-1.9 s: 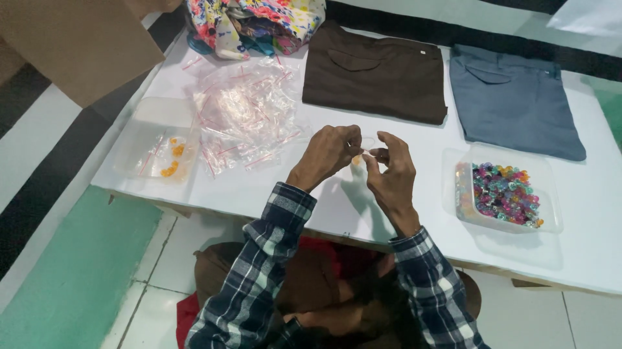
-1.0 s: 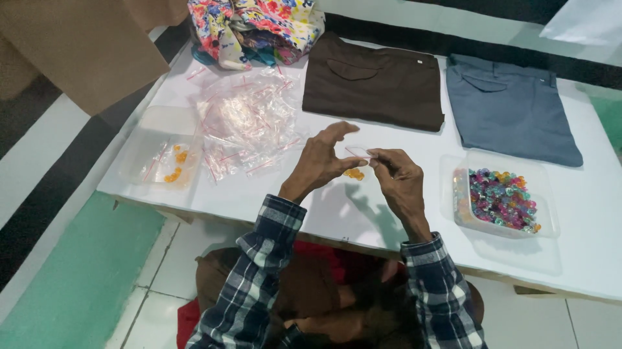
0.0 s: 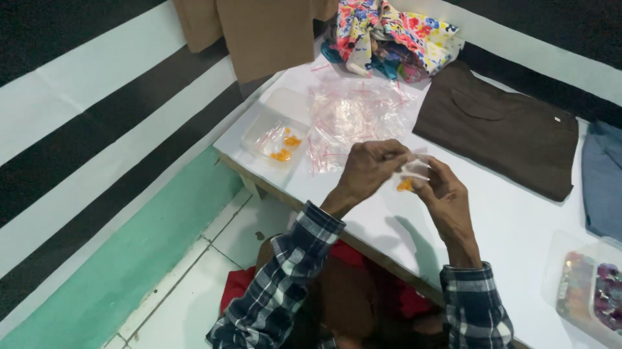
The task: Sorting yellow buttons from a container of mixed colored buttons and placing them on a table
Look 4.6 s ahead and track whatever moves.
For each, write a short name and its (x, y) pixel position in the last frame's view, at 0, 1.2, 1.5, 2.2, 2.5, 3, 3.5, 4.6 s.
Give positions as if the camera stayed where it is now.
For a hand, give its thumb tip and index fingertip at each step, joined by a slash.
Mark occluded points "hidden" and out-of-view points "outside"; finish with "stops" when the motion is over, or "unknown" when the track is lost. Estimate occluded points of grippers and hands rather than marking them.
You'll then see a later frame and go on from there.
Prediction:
small clear zip bag of yellow buttons: (409, 176) (297, 124) (299, 125) (301, 130) (300, 131) hidden hidden (313, 139)
left hand: (411, 157)/(414, 157) (281, 117)/(283, 116) (287, 121)/(289, 102) (292, 110)/(296, 115) (294, 116)/(295, 116) (295, 137)/(300, 125) (296, 135)/(302, 130) (515, 243)/(519, 240)
right hand: (409, 179)/(417, 155) (306, 122)/(308, 106) (309, 124)/(308, 114) (307, 121)/(309, 111) (304, 120)/(306, 126) (308, 131)/(308, 135) (304, 127)/(303, 123) (564, 244)/(565, 236)

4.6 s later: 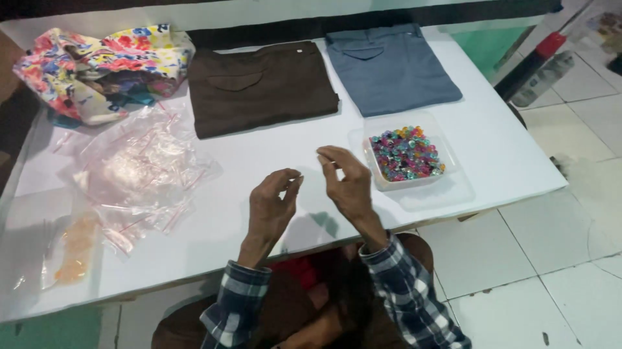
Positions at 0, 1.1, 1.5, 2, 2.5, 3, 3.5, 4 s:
left hand: (299, 179)/(299, 175) (397, 163)/(401, 160) (386, 159)/(394, 152) (383, 153)/(392, 139) (389, 143)/(396, 139) (388, 143)/(394, 130) (393, 142)/(400, 132) (388, 133)/(389, 124)
right hand: (321, 157)/(317, 151) (421, 150)/(410, 145) (421, 139)/(410, 133) (405, 135)/(400, 132) (414, 127)/(406, 129) (398, 135)/(399, 131) (402, 134)/(394, 134) (396, 139)/(388, 136)

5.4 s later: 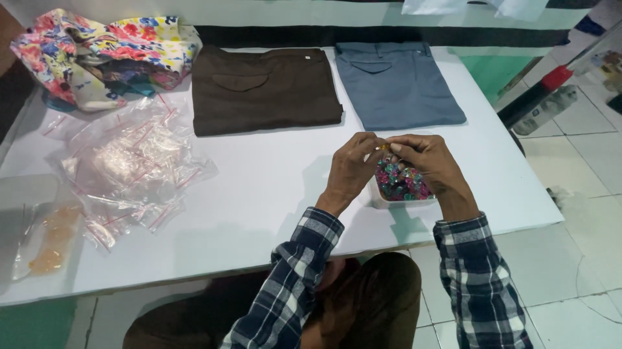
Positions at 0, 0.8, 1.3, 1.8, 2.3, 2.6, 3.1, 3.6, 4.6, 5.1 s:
pair of yellow buttons: (385, 146) hidden hidden hidden hidden hidden (288, 171) (290, 171) stops
left hand: (384, 150)/(385, 143) (375, 164)/(380, 157) (335, 189)/(343, 186) (353, 193)/(364, 189) (308, 182)/(314, 177) (287, 174)/(290, 170) (289, 175)/(289, 163) (296, 170)/(293, 161) (382, 167)/(395, 157) (388, 170)/(395, 165)
right hand: (392, 146)/(386, 141) (376, 162)/(375, 152) (340, 192)/(340, 177) (364, 198)/(361, 184) (312, 188)/(312, 172) (294, 176)/(290, 165) (296, 173)/(294, 164) (306, 169)/(303, 161) (405, 163)/(397, 159) (424, 162)/(411, 160)

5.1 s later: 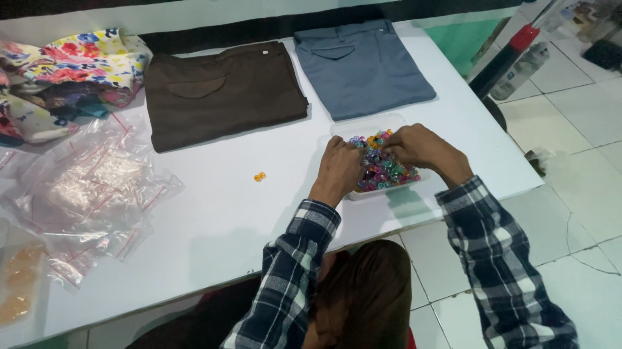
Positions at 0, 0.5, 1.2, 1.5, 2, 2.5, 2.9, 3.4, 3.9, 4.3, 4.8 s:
left hand: (358, 162)/(364, 156) (359, 164)/(361, 155) (352, 161)/(363, 148) (352, 159)/(360, 144) (362, 154)/(363, 146) (359, 152)/(365, 147) (357, 153)/(361, 145) (362, 152)/(363, 141) (360, 151)/(365, 146) (362, 152)/(363, 136) (362, 150)/(369, 142)
right hand: (392, 150)/(380, 148) (378, 144)/(373, 143) (370, 147)/(367, 145) (370, 141)/(368, 142) (368, 142)/(368, 142) (374, 143)/(377, 139) (369, 142)/(368, 140) (370, 135)/(367, 139) (376, 145)/(375, 142) (370, 139)/(365, 135) (369, 147)/(364, 147)

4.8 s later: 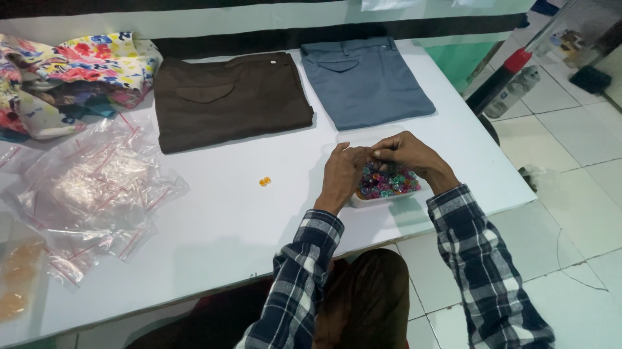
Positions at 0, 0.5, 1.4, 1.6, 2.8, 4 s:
left hand: (365, 158)/(372, 150) (366, 157)/(367, 151) (371, 158)/(368, 147) (370, 156)/(368, 145) (261, 193)/(254, 181) (258, 187)/(256, 170)
right hand: (373, 154)/(368, 155) (371, 151)/(365, 151) (373, 152)/(372, 143) (371, 150)/(370, 140) (258, 188)/(259, 177) (267, 187)/(260, 169)

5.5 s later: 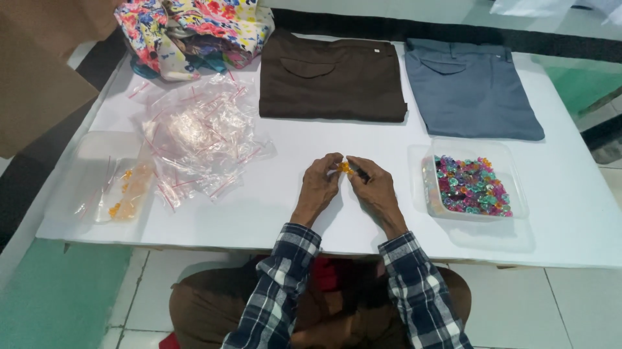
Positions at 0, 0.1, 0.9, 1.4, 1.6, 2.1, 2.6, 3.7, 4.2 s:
left hand: (338, 174)/(343, 157) (338, 174)/(342, 157) (339, 174)/(341, 158) (339, 175)/(342, 158) (344, 178)/(341, 158) (439, 184)/(445, 175) (441, 197)/(452, 186) (473, 185)/(490, 177) (471, 180)/(479, 181)
right hand: (353, 176)/(348, 157) (354, 176)/(348, 158) (349, 176)/(350, 156) (348, 176)/(348, 157) (350, 176)/(354, 155) (467, 177)/(465, 166) (472, 179)/(464, 173) (497, 186)/(493, 198) (487, 186)/(475, 186)

